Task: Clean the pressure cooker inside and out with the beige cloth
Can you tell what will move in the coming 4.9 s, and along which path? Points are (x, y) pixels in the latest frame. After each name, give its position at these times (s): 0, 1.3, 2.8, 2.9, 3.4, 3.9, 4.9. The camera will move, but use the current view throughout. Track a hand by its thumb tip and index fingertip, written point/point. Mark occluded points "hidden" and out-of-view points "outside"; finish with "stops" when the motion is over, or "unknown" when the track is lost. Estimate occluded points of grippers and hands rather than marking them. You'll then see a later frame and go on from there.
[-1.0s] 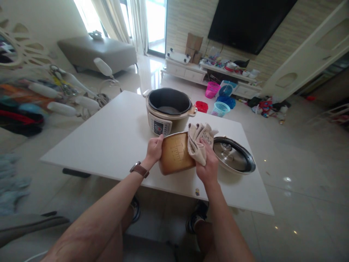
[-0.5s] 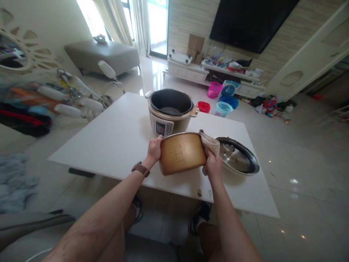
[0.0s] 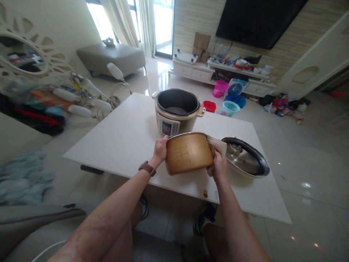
golden inner pot: (189, 154) (190, 153) (183, 150) (177, 147) (186, 150) (187, 149) (190, 151)
beige patterned cloth: (217, 151) (219, 150) (210, 144) (195, 150) (214, 148) (217, 148) (223, 147)
left hand: (169, 134)/(163, 146) (177, 137)/(165, 147) (168, 132)/(168, 140) (167, 132)/(168, 141) (168, 132)/(169, 141) (169, 131)/(168, 142) (174, 131)/(167, 145)
right hand: (215, 149)/(212, 147) (217, 148)/(213, 146) (199, 155)/(206, 140) (183, 168)/(186, 150) (204, 158)/(213, 146) unknown

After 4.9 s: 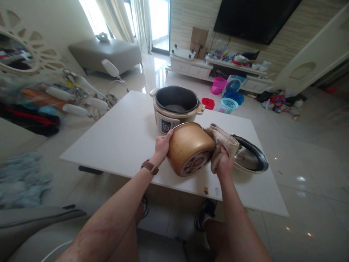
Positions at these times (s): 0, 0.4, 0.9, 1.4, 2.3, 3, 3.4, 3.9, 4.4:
golden inner pot: (190, 149) (191, 153) (191, 154) (160, 145) (113, 138) (111, 137) (106, 138) (112, 135) (112, 133)
beige patterned cloth: (223, 144) (218, 144) (222, 149) (208, 154) (204, 155) (222, 180) (216, 183) stops
left hand: (174, 129)/(166, 143) (179, 133)/(168, 146) (180, 135)/(166, 146) (144, 127)/(131, 142) (124, 138)/(110, 151) (129, 140)/(117, 151) (133, 142)/(125, 150) (140, 144)/(136, 150) (138, 140)/(136, 146)
right hand: (222, 146)/(220, 141) (214, 152)/(211, 142) (220, 148)/(217, 146) (217, 148)/(211, 147) (214, 149)/(208, 146) (233, 178)/(231, 179) (219, 158)/(221, 154) (170, 122)/(173, 111) (169, 127)/(173, 119)

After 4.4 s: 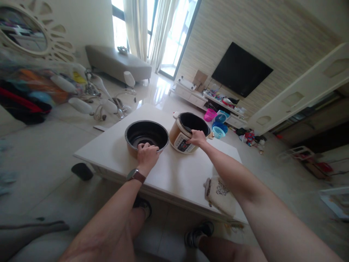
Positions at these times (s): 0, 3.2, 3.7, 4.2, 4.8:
beige patterned cloth: (221, 195) (219, 186) (224, 185) (228, 180) (236, 151)
pressure cooker body: (189, 133) (193, 160) (194, 162) stops
left hand: (162, 150)/(158, 154) (182, 143)/(176, 144) (180, 147)/(174, 149) (183, 141)/(181, 141) (179, 145)/(178, 143)
right hand: (186, 143)/(191, 138) (216, 179)/(214, 178) (219, 180)/(218, 179) (226, 178)/(225, 175) (228, 156)/(227, 156)

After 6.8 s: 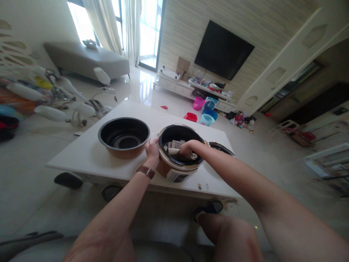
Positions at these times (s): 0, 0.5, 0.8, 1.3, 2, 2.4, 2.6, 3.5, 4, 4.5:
beige patterned cloth: (176, 148) (177, 148) (176, 148) (175, 148) (174, 145) (174, 142) (174, 146) (184, 154) stops

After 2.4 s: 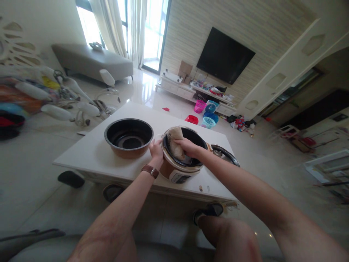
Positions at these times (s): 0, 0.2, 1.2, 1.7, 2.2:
beige patterned cloth: (177, 143) (177, 147) (186, 155) stops
right hand: (174, 141)/(170, 140) (174, 152)/(171, 151) (196, 162)/(193, 161) unknown

